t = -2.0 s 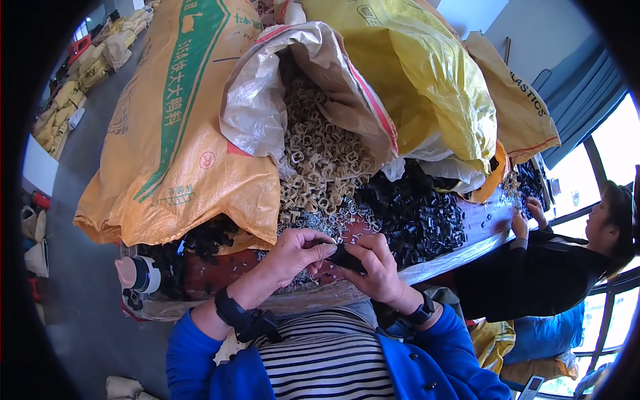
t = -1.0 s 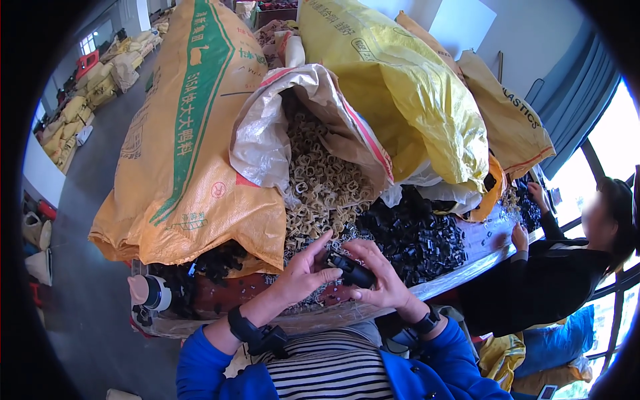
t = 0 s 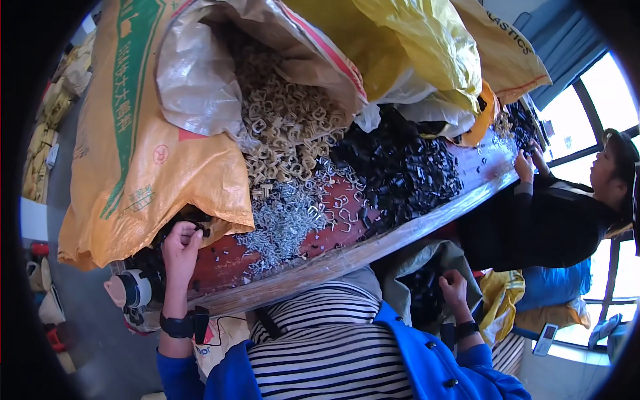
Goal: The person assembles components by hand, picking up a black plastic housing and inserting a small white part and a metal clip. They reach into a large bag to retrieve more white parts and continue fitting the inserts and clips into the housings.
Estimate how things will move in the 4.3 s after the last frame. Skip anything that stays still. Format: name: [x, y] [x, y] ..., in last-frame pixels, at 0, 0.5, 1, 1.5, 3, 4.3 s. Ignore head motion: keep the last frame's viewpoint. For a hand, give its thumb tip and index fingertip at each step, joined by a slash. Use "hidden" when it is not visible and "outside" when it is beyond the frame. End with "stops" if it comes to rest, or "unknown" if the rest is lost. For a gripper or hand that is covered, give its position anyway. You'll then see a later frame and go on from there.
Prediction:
black tubular plastic housing: [395, 248] [421, 259] [372, 252] [302, 267] hidden hidden
small black plastic insert body: hidden hidden hidden hidden [198, 235] [288, 222]
left hand: [198, 235]/[195, 226] [197, 234]/[193, 220] [196, 234]/[193, 223] [279, 201]/[317, 176] [197, 239]/[200, 230] [304, 221]/[302, 227]
right hand: [442, 278]/[444, 276] [414, 264]/[418, 251] [364, 262]/[358, 242] [297, 285]/[283, 258] [332, 228]/[335, 227] [311, 222]/[311, 223]

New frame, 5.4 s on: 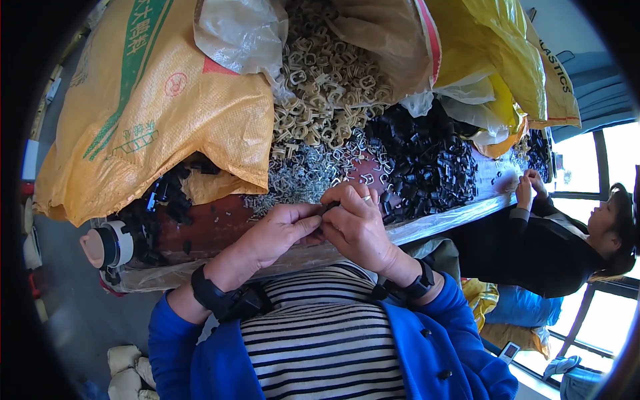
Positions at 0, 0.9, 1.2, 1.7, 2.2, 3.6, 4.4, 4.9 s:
small black plastic insert body: [327, 208] [330, 207] [327, 208] [327, 214] [327, 203] [316, 194] [320, 183] [325, 191]
small metal clip: hidden hidden hidden hidden hidden [363, 158] [342, 181] [337, 198]
left hand: [317, 217]/[328, 213] [316, 218]/[328, 215] [315, 216]/[326, 216] [312, 217]/[325, 216] [310, 212]/[324, 211] [302, 196]/[313, 196] [306, 189]/[320, 184] [304, 194]/[324, 191]
right hand: [330, 226]/[330, 220] [328, 227]/[329, 221] [328, 227]/[329, 221] [328, 227]/[329, 223] [327, 220]/[329, 213] [367, 156]/[368, 156] [346, 190]/[346, 188] [341, 198]/[342, 197]

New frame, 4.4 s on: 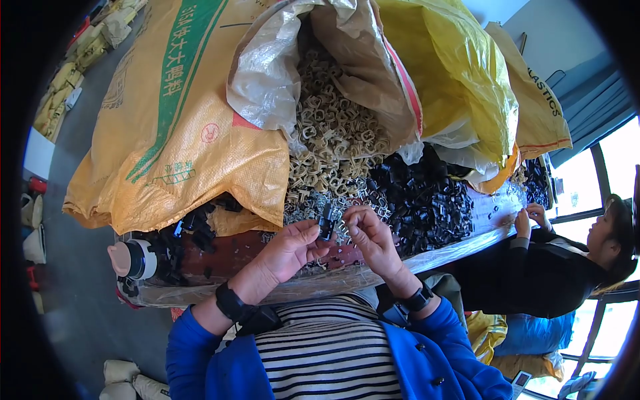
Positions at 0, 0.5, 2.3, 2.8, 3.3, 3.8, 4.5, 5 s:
small metal clip: [346, 222] [341, 236] hidden hidden hidden hidden hidden hidden
off-white plastic ring part: hidden hidden hidden [349, 216] [349, 224] [337, 235] [329, 235] [336, 236]
left hand: [315, 228]/[327, 224] [314, 231]/[330, 230] [318, 238]/[326, 236] [320, 228]/[327, 226] [323, 233]/[330, 229] [326, 237]/[332, 231] [321, 236]/[327, 234] [328, 236]/[332, 231]
right hand: [349, 229]/[349, 228] [345, 236]/[345, 235] [357, 192]/[361, 190] [360, 213]/[356, 210] [357, 220]/[350, 222] [343, 230]/[339, 226] [394, 225]/[400, 226] [365, 241]/[363, 246]

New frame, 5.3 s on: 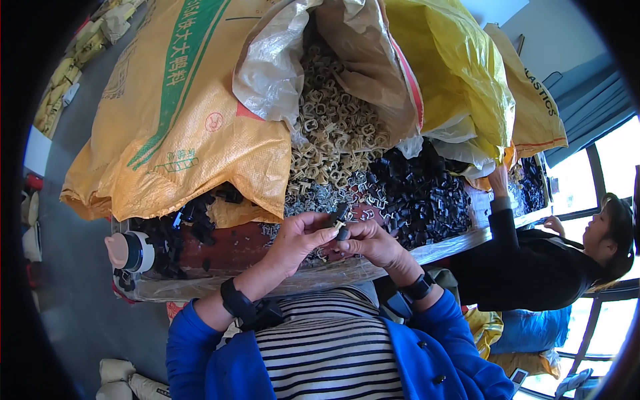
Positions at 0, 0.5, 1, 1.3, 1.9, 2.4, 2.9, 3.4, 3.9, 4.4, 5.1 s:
small black plastic insert body: [337, 217] [332, 221] [335, 235] [341, 232] [336, 218] [331, 231] hidden hidden hidden hidden hidden
black tubular plastic housing: hidden hidden hidden hidden [435, 164] [357, 231] [356, 235] [341, 238] [336, 234] [334, 231] [342, 242]
left hand: [333, 230]/[335, 219] [329, 232]/[332, 225] [332, 232]/[341, 236] [332, 227]/[342, 233] [326, 223]/[333, 220] [323, 227]/[329, 223] [330, 238]/[335, 233] [320, 228]/[323, 225] [315, 221]/[318, 218] [322, 225]/[319, 204] [337, 238]/[334, 205]
right hand: [342, 243]/[337, 245] [334, 249]/[332, 248] [338, 238]/[340, 222] [349, 234]/[350, 221] [434, 170]/[443, 161] [368, 247]/[366, 222] [367, 249]/[367, 224] [349, 253]/[357, 229] [345, 249]/[350, 230] [339, 254]/[350, 226] [328, 260]/[325, 209]

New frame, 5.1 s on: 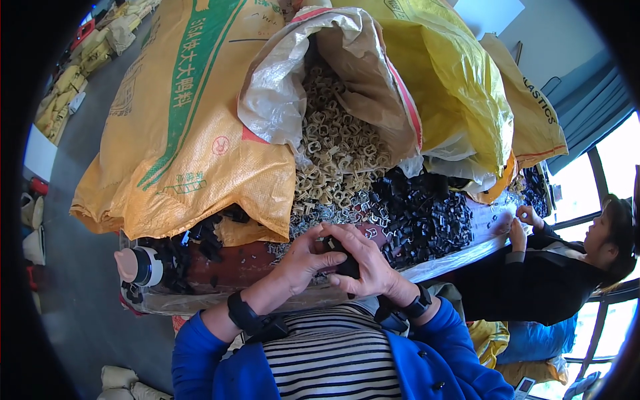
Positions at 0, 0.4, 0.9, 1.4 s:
black tubular plastic housing: [345, 261] [383, 257] hidden hidden
left hand: [341, 257]/[337, 225] [339, 251]/[338, 236] [224, 224]/[223, 213] [240, 227]/[239, 209]
right hand: [332, 279]/[329, 230] [377, 264]/[377, 247] [417, 277]/[419, 272] [360, 248]/[361, 243]

